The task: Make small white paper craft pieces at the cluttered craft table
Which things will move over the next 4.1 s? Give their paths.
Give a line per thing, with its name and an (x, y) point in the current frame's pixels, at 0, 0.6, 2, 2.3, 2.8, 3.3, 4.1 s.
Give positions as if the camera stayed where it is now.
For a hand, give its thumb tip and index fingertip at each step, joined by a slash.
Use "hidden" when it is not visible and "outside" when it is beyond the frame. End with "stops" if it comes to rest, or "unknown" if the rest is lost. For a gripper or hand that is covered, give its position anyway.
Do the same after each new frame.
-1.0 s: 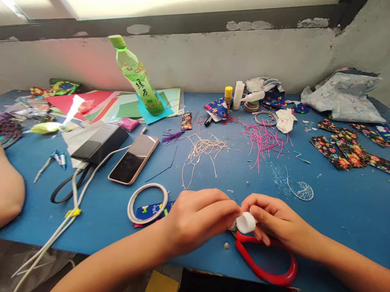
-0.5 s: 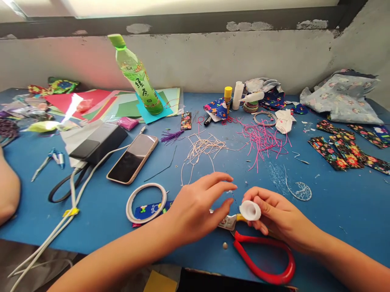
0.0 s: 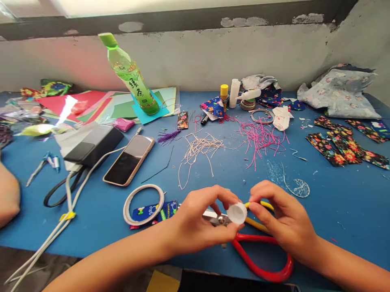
white plastic nozzle cap: (237, 213) (238, 216) (245, 221) (245, 222) (243, 221) (245, 218) (241, 214)
left hand: (236, 221)/(238, 209) (240, 218)/(240, 216) (246, 231)/(254, 220) (251, 232)/(255, 217) (244, 227)/(254, 213) (247, 226)/(250, 211) (239, 218)/(241, 212)
right hand: (250, 205)/(250, 206) (243, 221)/(239, 233) (252, 218)/(249, 216) (248, 219)/(246, 218) (246, 215)/(245, 224) (254, 216)/(247, 222) (239, 216)/(231, 229)

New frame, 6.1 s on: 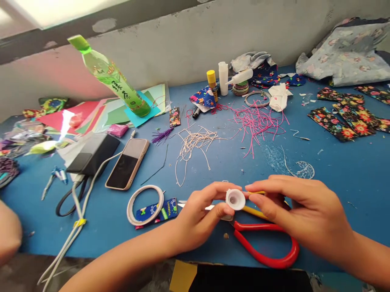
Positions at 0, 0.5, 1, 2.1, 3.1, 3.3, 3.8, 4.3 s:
white plastic nozzle cap: (235, 199) (238, 208) (239, 208) (234, 204) (238, 206) (238, 208) (237, 205) (229, 199)
left hand: (234, 207)/(242, 194) (247, 217)/(242, 203) (241, 218)/(238, 204) (232, 209)/(233, 201) (226, 223)/(238, 218) (224, 226)/(239, 221) (224, 226)/(237, 220) (239, 212)/(233, 193)
right hand: (252, 196)/(242, 193) (243, 204)/(235, 202) (242, 204)/(235, 202) (228, 210)/(227, 220) (235, 211)/(226, 214) (236, 212)/(229, 216) (235, 209)/(231, 214) (242, 208)/(235, 208)

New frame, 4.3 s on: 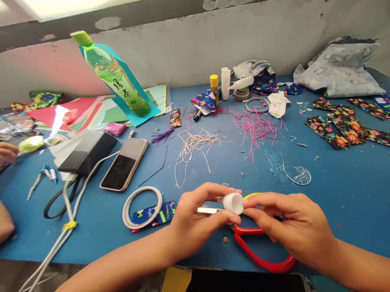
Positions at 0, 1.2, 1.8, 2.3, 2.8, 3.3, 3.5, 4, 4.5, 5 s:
white plastic nozzle cap: (233, 203) (238, 210) (240, 215) (238, 216) (240, 216) (239, 216) (239, 214) (239, 213) (237, 210) (238, 214)
left hand: (243, 216)/(236, 196) (238, 215)/(238, 209) (236, 220)/(240, 213) (248, 233)/(242, 212) (246, 224)/(243, 214) (249, 223)/(244, 215) (246, 221)/(242, 211) (255, 229)/(241, 212) (251, 224)/(239, 210) (255, 232)/(242, 215)
right hand: (245, 211)/(237, 212) (234, 210)/(228, 219) (234, 224)/(234, 227) (244, 214)/(243, 222) (254, 216)/(253, 224) (253, 214)/(249, 219) (253, 212)/(248, 217) (250, 212)/(250, 218) (248, 212)/(244, 213) (246, 215)/(247, 222)

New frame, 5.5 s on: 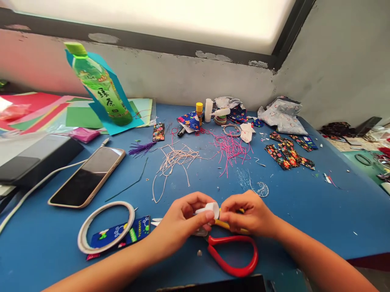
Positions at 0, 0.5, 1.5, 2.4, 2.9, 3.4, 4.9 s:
metal tree ornament with thin stem: (261, 189) (255, 190) (239, 193) (224, 208) (224, 207) (222, 208) (221, 211)
left hand: (219, 211)/(215, 209) (201, 199)/(216, 202) (212, 214)/(211, 206) (214, 217)/(216, 205) (212, 222)/(214, 206) (213, 220)/(215, 202) (217, 223)/(215, 207)
right hand: (219, 212)/(221, 217) (248, 181)/(249, 185) (241, 183)/(238, 186) (235, 210)/(231, 218) (238, 211)/(235, 226) (234, 209)/(228, 217) (229, 218)/(222, 220)

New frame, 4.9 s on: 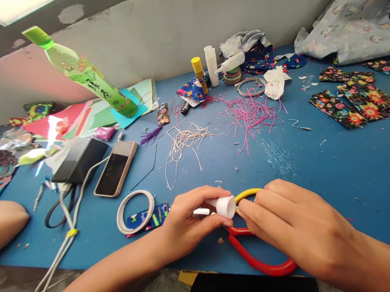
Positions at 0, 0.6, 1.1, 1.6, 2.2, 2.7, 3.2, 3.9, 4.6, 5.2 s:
white plastic nozzle cap: (225, 207) (226, 210) (227, 209) (226, 209) (224, 209) (224, 209) (227, 213) (228, 213) (227, 212) (230, 214)
metal tree ornament with thin stem: (237, 207) hidden hidden (238, 205) (240, 207) (268, 196) (241, 211) (256, 205) (272, 198) hidden
left hand: (234, 221)/(231, 198) (234, 222)/(233, 203) (232, 217)/(232, 201) (229, 216)/(233, 201) (229, 222)/(228, 200) (233, 225)/(231, 200) (230, 224)/(232, 203) (234, 226)/(234, 204) (234, 229)/(233, 204) (228, 217)/(240, 206)
right hand: (248, 221)/(241, 218) (247, 221)/(244, 224) (246, 219)/(248, 224) (251, 217)/(249, 222) (251, 222)/(252, 227) (257, 225)/(244, 226) (254, 220)/(259, 238) (250, 224)/(248, 229) (266, 230)/(250, 232) (261, 221)/(252, 237)

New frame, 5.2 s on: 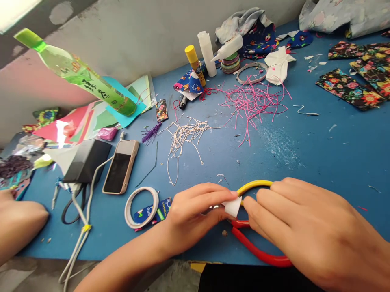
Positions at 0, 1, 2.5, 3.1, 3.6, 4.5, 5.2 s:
white plastic nozzle cap: (232, 207) (227, 214) (227, 215) (227, 213) (227, 216) (234, 203) (232, 205)
metal tree ornament with thin stem: hidden (241, 211) (238, 219) (260, 202) (242, 209) hidden (282, 184)
left hand: (230, 210)/(241, 199) (234, 230)/(235, 204) (228, 217)/(235, 205) (231, 224)/(230, 203) (228, 220)/(235, 201) (235, 213)/(244, 200) (231, 202)/(241, 220)
right hand: (264, 213)/(255, 229) (254, 213)/(253, 227) (254, 218)/(249, 235) (243, 203)/(240, 216) (250, 208)/(242, 217) (268, 209)/(261, 226) (275, 216)/(249, 216)

